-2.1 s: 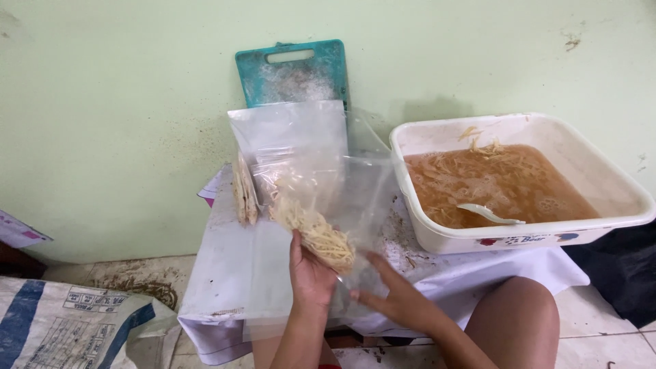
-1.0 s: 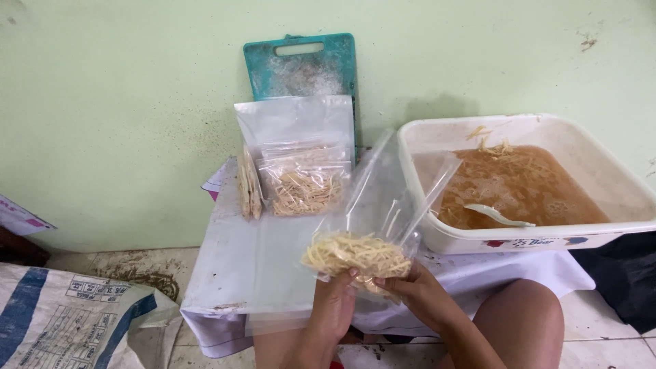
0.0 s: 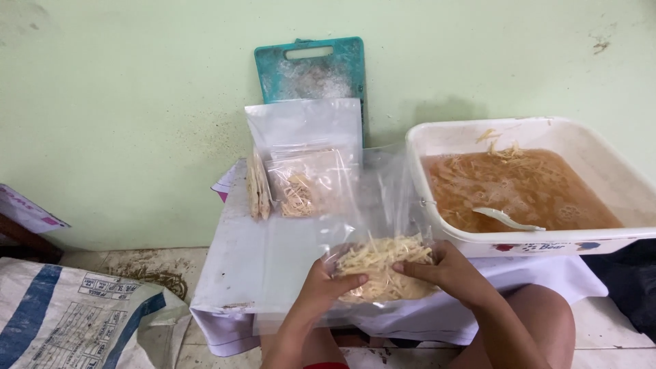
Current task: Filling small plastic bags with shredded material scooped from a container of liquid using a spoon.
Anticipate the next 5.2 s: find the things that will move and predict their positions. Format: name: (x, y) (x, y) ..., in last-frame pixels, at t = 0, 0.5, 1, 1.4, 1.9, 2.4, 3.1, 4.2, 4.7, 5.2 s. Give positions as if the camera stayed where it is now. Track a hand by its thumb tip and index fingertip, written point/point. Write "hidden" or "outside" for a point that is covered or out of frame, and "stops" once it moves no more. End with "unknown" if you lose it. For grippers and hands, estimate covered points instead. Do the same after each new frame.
clear plastic bag filled with pale shreds: (377, 248) (376, 251) (379, 255) (376, 253) (380, 235) (371, 229) (362, 231) (357, 240) (353, 255) (362, 277)
left hand: (365, 280)/(352, 247) (362, 271)/(349, 253) (346, 260)/(341, 257) (353, 269)/(354, 251) (284, 277)/(355, 260) (341, 245)/(352, 238) (332, 253)/(349, 238) (298, 261)/(305, 239) (312, 253)/(320, 260) (304, 262)/(299, 259)
right hand: (400, 269)/(415, 278) (400, 270)/(399, 266) (407, 268)/(402, 269) (408, 260)/(405, 267) (431, 233)/(412, 231) (415, 244)/(406, 221) (414, 246)/(400, 235) (397, 250)/(393, 254) (405, 241)/(386, 238) (418, 250)/(403, 243)

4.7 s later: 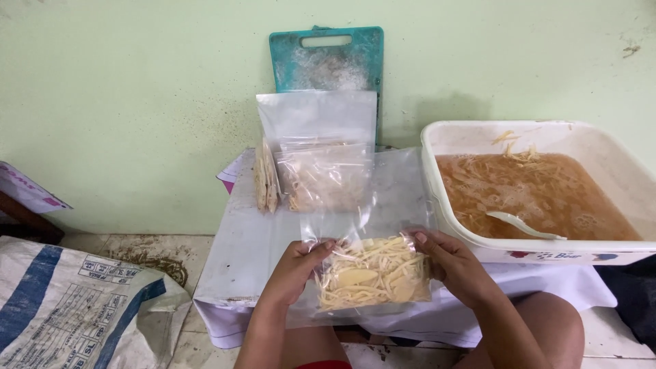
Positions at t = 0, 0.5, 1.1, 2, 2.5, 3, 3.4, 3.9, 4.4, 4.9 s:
clear plastic bag filled with pale shreds: (369, 251) (377, 273) (387, 257) (294, 231) (252, 178) (265, 179) (263, 180) (266, 180) stops
clear plastic bag: (320, 257) (320, 257) (320, 257) (320, 257) (320, 257) (320, 257) (320, 257) (320, 257) (320, 257) (341, 264)
left hand: (329, 247)/(336, 254) (319, 255)/(313, 252) (372, 293)/(366, 238) (270, 236)/(279, 230) (233, 176)/(246, 174) (248, 172)/(250, 170) (245, 165)/(263, 165) (240, 167)/(262, 167) (311, 217)/(314, 193) (359, 329)/(356, 265)
right hand: (425, 240)/(404, 236) (435, 250)/(420, 241) (429, 243)/(412, 237) (393, 251)/(409, 220) (409, 258)/(421, 231) (420, 270)/(430, 246) (425, 289)/(428, 261) (427, 288)/(428, 264) (360, 296)/(357, 266) (367, 327)/(363, 263)

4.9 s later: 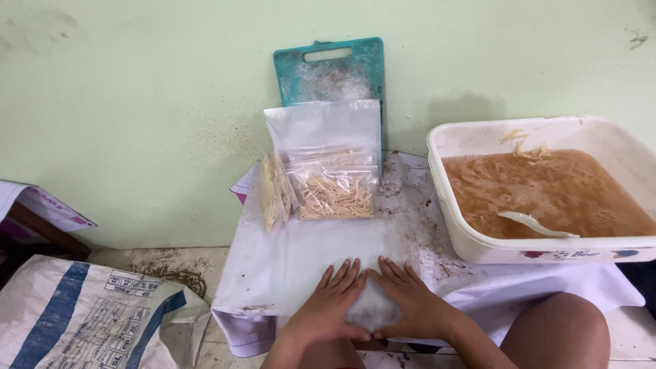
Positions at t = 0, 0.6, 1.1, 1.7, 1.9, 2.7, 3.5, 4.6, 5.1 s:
clear plastic bag: (343, 275) (354, 280) (358, 275) (276, 241) (220, 268) (367, 299) (389, 289) (478, 297) (432, 320)
left hand: (368, 340)/(364, 273) (357, 319)/(351, 296) (346, 301)/(354, 282) (237, 278)/(248, 262) (190, 295)/(200, 280) (316, 314)/(294, 314) (385, 298)/(390, 276) outside/(455, 348) (354, 298)/(363, 258)
right hand: (377, 337)/(371, 271) (388, 319)/(377, 302) (393, 366)/(383, 356) (364, 324)/(339, 296) (355, 303)/(347, 284) (431, 300)/(417, 307) (436, 306)/(432, 313) (438, 233)/(418, 213) (356, 311)/(345, 261)

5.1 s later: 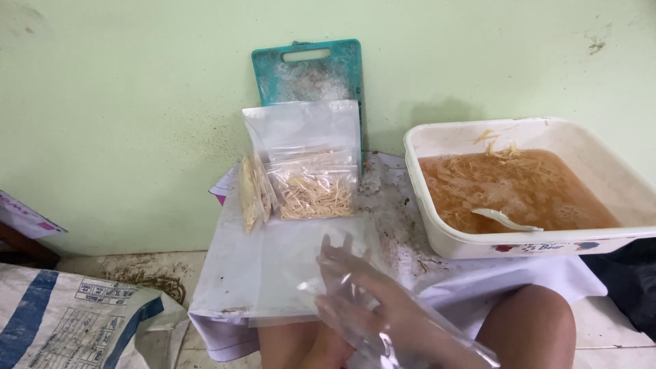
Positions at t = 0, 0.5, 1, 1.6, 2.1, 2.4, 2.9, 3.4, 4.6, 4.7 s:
left hand: (329, 292)/(340, 254) (333, 284)/(345, 257) (338, 280)/(356, 265) (347, 271)/(344, 235) (340, 269)/(353, 255) (361, 290)/(350, 255) (331, 282)/(341, 279) (336, 283)/(339, 237) (352, 278)/(347, 250) (350, 277)/(352, 258)
right hand: (329, 304)/(319, 255) (343, 277)/(331, 273) (348, 310)/(340, 261) (348, 314)/(348, 248) (347, 302)/(350, 250) (344, 288)/(342, 251) (338, 328)/(350, 246) (347, 299)/(344, 258) (351, 296)/(348, 261) (374, 302)/(347, 268)

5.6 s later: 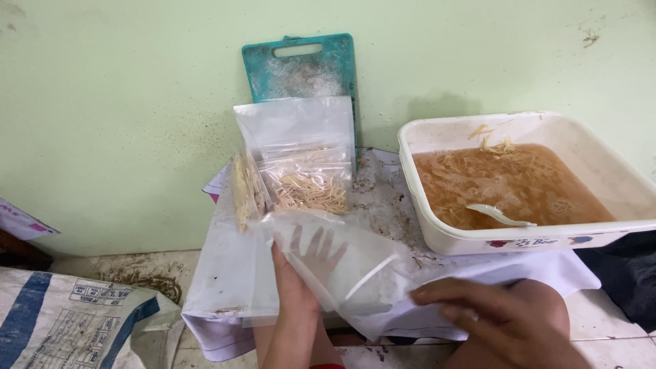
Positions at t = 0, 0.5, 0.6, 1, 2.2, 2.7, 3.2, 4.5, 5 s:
clear plastic bag: (343, 266) (341, 250) (341, 238) (361, 182) (378, 158) (375, 167) (380, 169) (368, 177) (349, 171)
white plastic spoon: (500, 216) (500, 216) (496, 209) (517, 204) (568, 112) (473, 134) (495, 138) (479, 161) (464, 154)
left hand: (276, 239)/(298, 226) (278, 224)/(310, 212) (279, 210)/(301, 197) (292, 161)/(306, 151) (313, 135)/(322, 139) (312, 144)/(322, 144) (311, 146)/(331, 138) (309, 153)/(323, 150) (290, 157)/(308, 150)
right hand: (447, 316)/(422, 306) (493, 227)/(497, 223) (511, 230)/(504, 227) (550, 214)/(540, 206) (607, 132)/(592, 123) (492, 148)/(473, 145) (523, 145)/(507, 144) (477, 176)/(474, 173) (482, 171)/(476, 167)

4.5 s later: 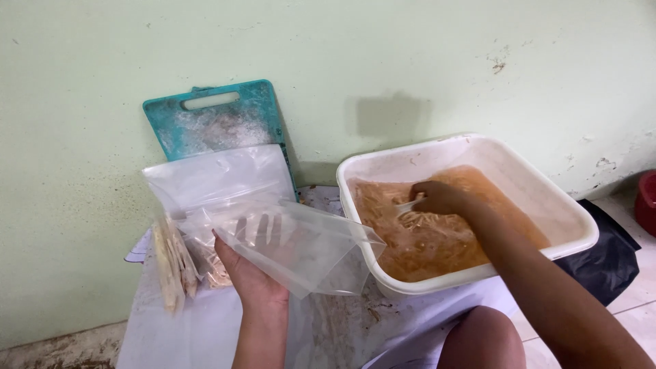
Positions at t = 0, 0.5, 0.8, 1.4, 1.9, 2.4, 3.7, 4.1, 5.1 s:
clear plastic bag: (297, 244) (276, 239) (270, 241) (267, 247) (289, 280) (277, 269) (287, 275) (281, 274) (297, 274)
white plastic spoon: (412, 205) (395, 205) (404, 211) (426, 222) (432, 213) (439, 219) (301, 287) (352, 256) (536, 216)
left hand: (220, 232)/(244, 217) (198, 241)/(227, 218) (187, 244)/(217, 222) (180, 259)/(211, 236) (218, 294)/(249, 273) (214, 302)/(231, 267) (215, 300)/(256, 284) (220, 310)/(246, 273) (232, 292)/(264, 266)
right hand: (416, 210)/(413, 205) (419, 210)/(413, 204) (433, 215)/(430, 210) (451, 240)/(450, 221) (455, 233)/(455, 216) (478, 236)/(475, 222) (326, 272)/(316, 273) (402, 264)/(387, 248) (551, 218)/(550, 210)

